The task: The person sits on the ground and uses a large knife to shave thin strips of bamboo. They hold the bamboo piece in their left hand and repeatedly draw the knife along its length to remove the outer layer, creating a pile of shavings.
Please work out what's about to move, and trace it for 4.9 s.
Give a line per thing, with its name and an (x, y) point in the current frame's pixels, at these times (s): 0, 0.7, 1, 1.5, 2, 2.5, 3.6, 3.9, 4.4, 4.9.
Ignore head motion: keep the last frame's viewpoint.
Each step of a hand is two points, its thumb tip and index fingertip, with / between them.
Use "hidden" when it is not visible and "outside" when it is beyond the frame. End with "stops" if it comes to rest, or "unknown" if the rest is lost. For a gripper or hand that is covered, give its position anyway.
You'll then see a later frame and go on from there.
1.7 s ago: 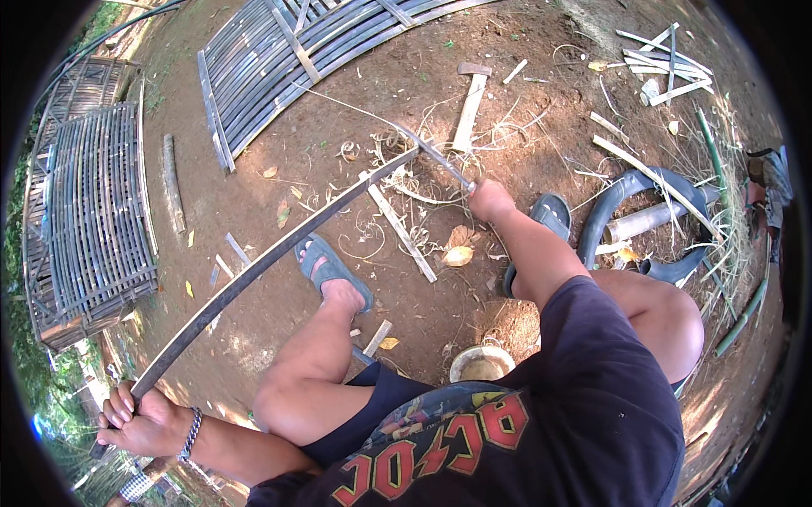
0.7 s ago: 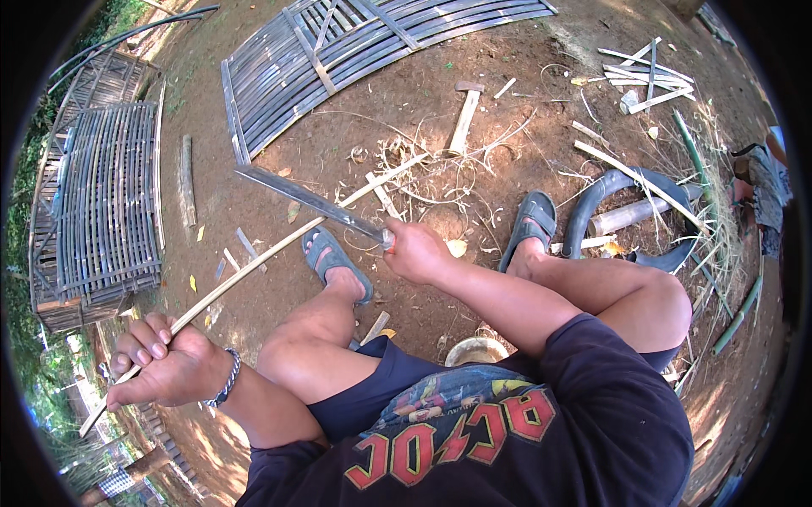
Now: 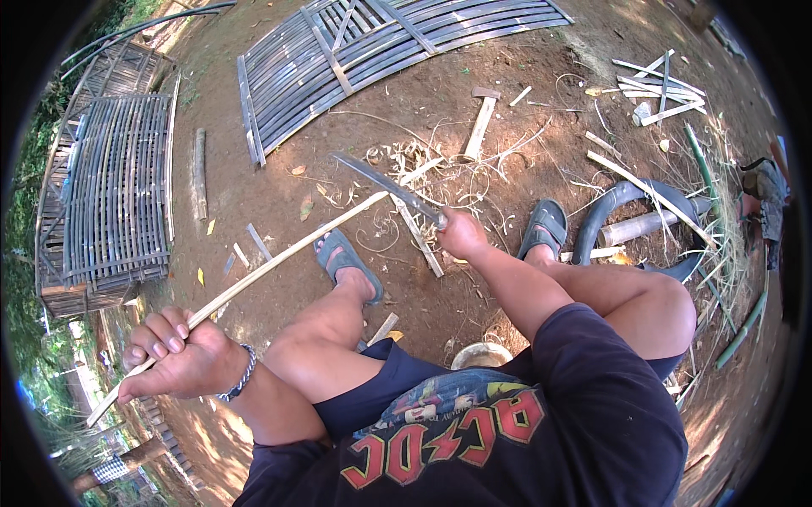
long bamboo strip: (269, 265) (280, 250) (284, 251) (281, 269) (285, 265) (285, 265) (281, 267) (274, 260) stops
large knife with orange handle: (406, 196) (341, 207) (321, 227) (359, 219) (408, 198) (406, 198) (310, 241) (405, 200) (423, 204) (427, 204)
left hand: (122, 405)/(141, 350) (120, 408)/(136, 356) (126, 423)/(141, 367) (131, 423)/(155, 382) (132, 412)/(161, 373) (128, 407)/(157, 375) (102, 414)/(134, 392) (89, 409)/(119, 387) (88, 400)/(122, 381) (85, 382)/(118, 375)
right hand: (442, 233)/(445, 221) (402, 246)/(403, 227) (390, 272)/(388, 249) (416, 268)/(417, 249) (445, 246)/(445, 231) (444, 240)/(444, 226) (384, 268)/(382, 248) (431, 241)/(433, 230) (451, 234)/(452, 221) (450, 238)/(452, 228)

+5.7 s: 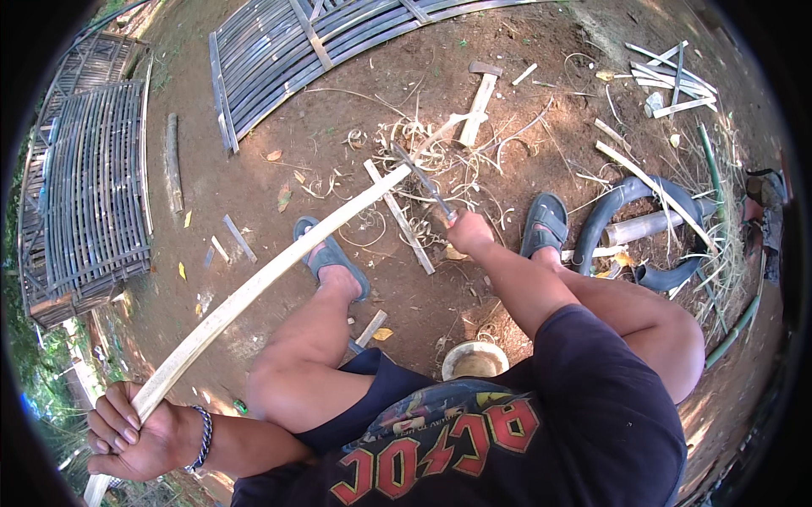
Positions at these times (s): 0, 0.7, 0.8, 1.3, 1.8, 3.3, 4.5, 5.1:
long bamboo strip: (247, 292) (244, 284) (245, 288) (239, 295) (230, 315) (251, 284) (252, 268) (235, 288)
large knife with orange handle: (434, 193) (452, 192) (443, 195) (451, 192) (314, 240) (392, 200) (456, 180) (326, 220)
left hand: (88, 464)/(111, 449) (87, 447)/(108, 432) (91, 450)/(112, 435) (113, 468)/(116, 420) (121, 481)/(120, 443) (108, 473)/(113, 437) (105, 424)/(113, 399) (103, 431)/(108, 409)
right hand: (453, 229)/(458, 219) (463, 228)/(465, 230) (465, 228)/(470, 224) (463, 227)/(468, 229) (386, 277)/(381, 253) (440, 232)/(442, 221) (469, 219)/(475, 219) (384, 264)/(385, 244)

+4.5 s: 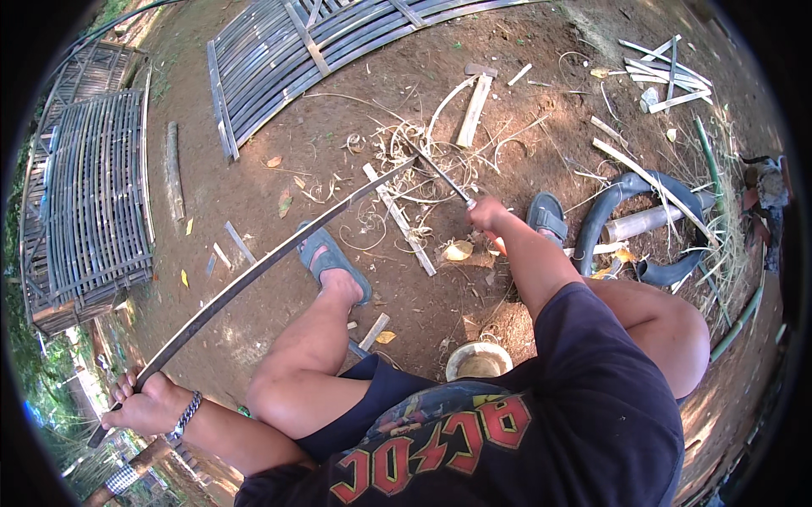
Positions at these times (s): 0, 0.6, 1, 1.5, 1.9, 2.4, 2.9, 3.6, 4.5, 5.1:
long bamboo strip: (251, 274) (235, 291) (236, 294) (243, 286) (242, 289) (248, 286) (250, 280) (259, 274) (235, 301) (232, 316)
large knife with orange handle: (452, 184) (323, 225) (365, 203) (363, 199) (390, 193) (364, 199) (376, 194) (430, 186) (311, 230) (344, 203)
left hand: (106, 428)/(115, 403) (104, 433)/(109, 411) (105, 438)/(116, 420) (102, 443)/(115, 428) (101, 449)/(110, 431) (104, 455)/(109, 438) (99, 448)/(107, 433) (94, 438)/(105, 426) (110, 452)/(122, 431) (117, 461)/(127, 441)
right hand: (465, 221)/(471, 222) (382, 267)/(382, 247) (407, 247)/(408, 232) (414, 238)/(412, 225) (428, 233)/(426, 222) (419, 238)/(415, 223) (427, 234)/(424, 219) (461, 217)/(462, 209) (380, 262)/(377, 243) (400, 238)/(401, 224)

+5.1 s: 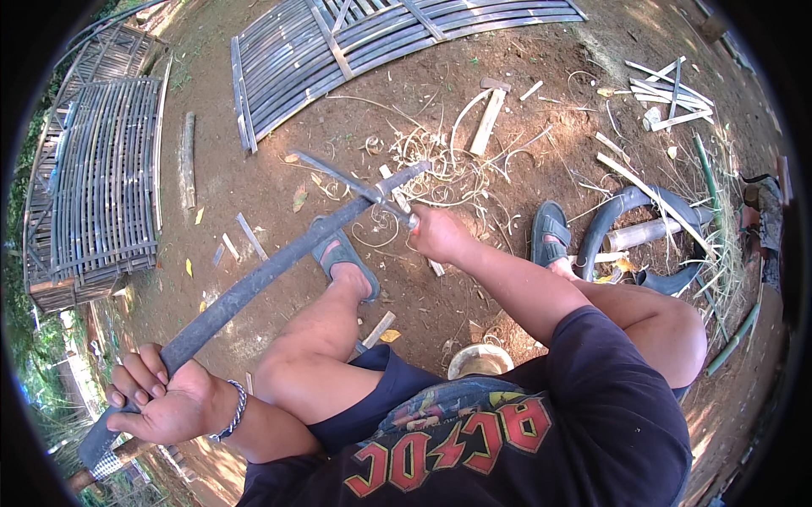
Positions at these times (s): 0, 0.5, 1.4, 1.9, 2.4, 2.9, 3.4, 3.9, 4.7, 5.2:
long bamboo strip: (256, 279) (262, 271) (260, 274) (247, 272) (220, 292) (237, 315) (248, 309) (258, 300) (272, 268) (281, 247)
large knife with orange handle: (368, 193) (398, 186) (400, 192) (431, 185) (379, 197) (361, 206) (367, 205) (346, 217) (359, 209) (378, 192)
left hand: (105, 419)/(122, 397) (112, 428)/(119, 389) (119, 428)/(126, 390) (113, 418)/(121, 380) (108, 407)/(116, 376) (126, 453)/(145, 412) (129, 460)/(148, 415) (128, 458)/(149, 418) (117, 439)/(140, 409) (97, 409)/(129, 394)
right hand: (419, 230)/(420, 218) (418, 234)/(419, 222) (420, 244)/(423, 231) (447, 231)/(452, 217) (419, 252)/(422, 231) (402, 258)/(406, 239) (412, 260)/(412, 240) (405, 260)/(406, 242) (414, 247)/(414, 233) (433, 223)/(432, 213)

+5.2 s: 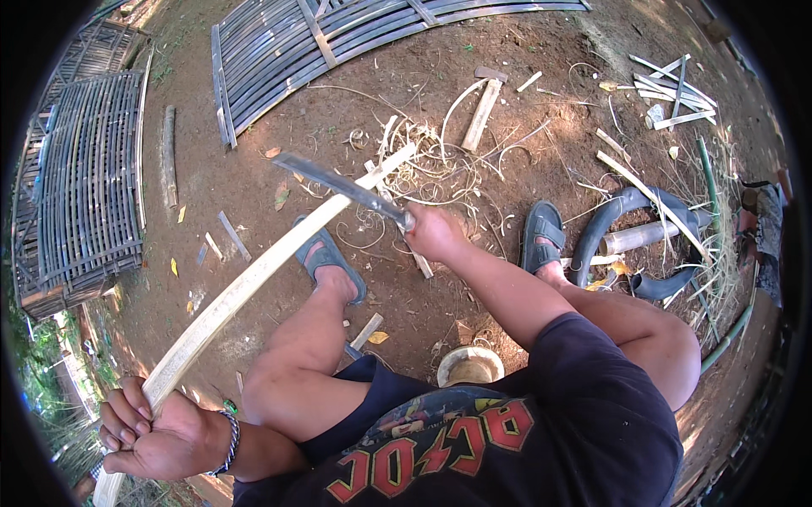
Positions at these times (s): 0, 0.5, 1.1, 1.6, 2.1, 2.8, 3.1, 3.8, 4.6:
long bamboo strip: (254, 276) (258, 262) (251, 270) (240, 300) (237, 310) (217, 333) (220, 350) (225, 349) (218, 356)
large knife with orange handle: (360, 195) (419, 175) (443, 172) (345, 211) (340, 212) (386, 187) (296, 235) (335, 217) (384, 205)
left hand: (100, 462)/(126, 445) (94, 448)/(118, 433) (98, 446)/(120, 433) (113, 462)/(129, 443) (121, 468)/(135, 448) (137, 505)/(141, 453) outside/(154, 464) outside/(159, 462) (137, 489)/(154, 446)
right hand: (419, 228)/(419, 216) (438, 213)/(440, 204) (449, 209)/(452, 212) (393, 263)/(396, 243) (396, 252)/(397, 235) (420, 247)/(424, 226) (364, 286)/(362, 252) (391, 263)/(394, 244) (423, 256)/(427, 239)

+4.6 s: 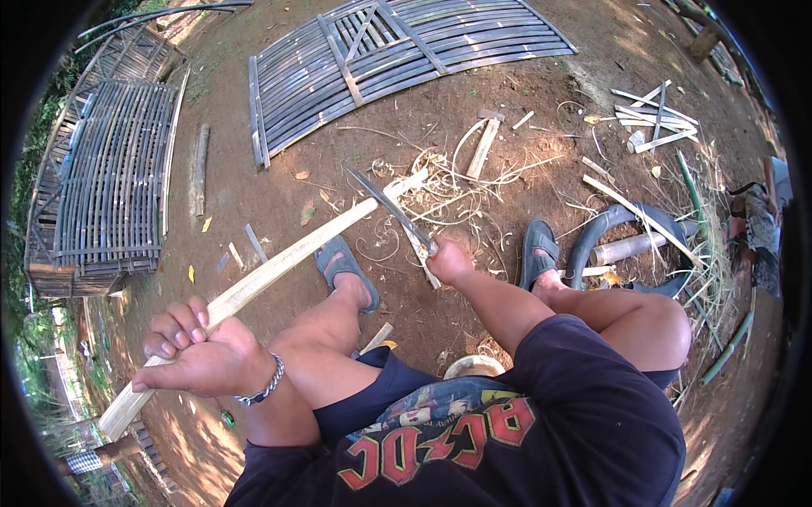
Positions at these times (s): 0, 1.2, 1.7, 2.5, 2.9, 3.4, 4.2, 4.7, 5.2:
long bamboo strip: (269, 271) (296, 251) (300, 244) (302, 244) (306, 241) (302, 245) (262, 271) (261, 293) (270, 294)
large knife with orange handle: (401, 217) (368, 209) (382, 203) (404, 199) (432, 201) (428, 198) (440, 201) (329, 230) (301, 259)
left hand: (132, 390)/(171, 352) (114, 398)/(157, 358) (112, 390)/(153, 354) (107, 395)/(150, 356) (103, 390)/(149, 359) (105, 382)/(147, 358) (110, 404)/(133, 348) (134, 435)/(153, 373) (140, 443)/(158, 386)
right hand: (433, 261)/(436, 249) (409, 248)/(410, 234) (412, 241)/(416, 230) (432, 237)/(434, 230) (442, 231)/(447, 225) (445, 232)/(450, 230) (448, 244)/(455, 234) (384, 287)/(384, 260) (369, 304)/(369, 278)

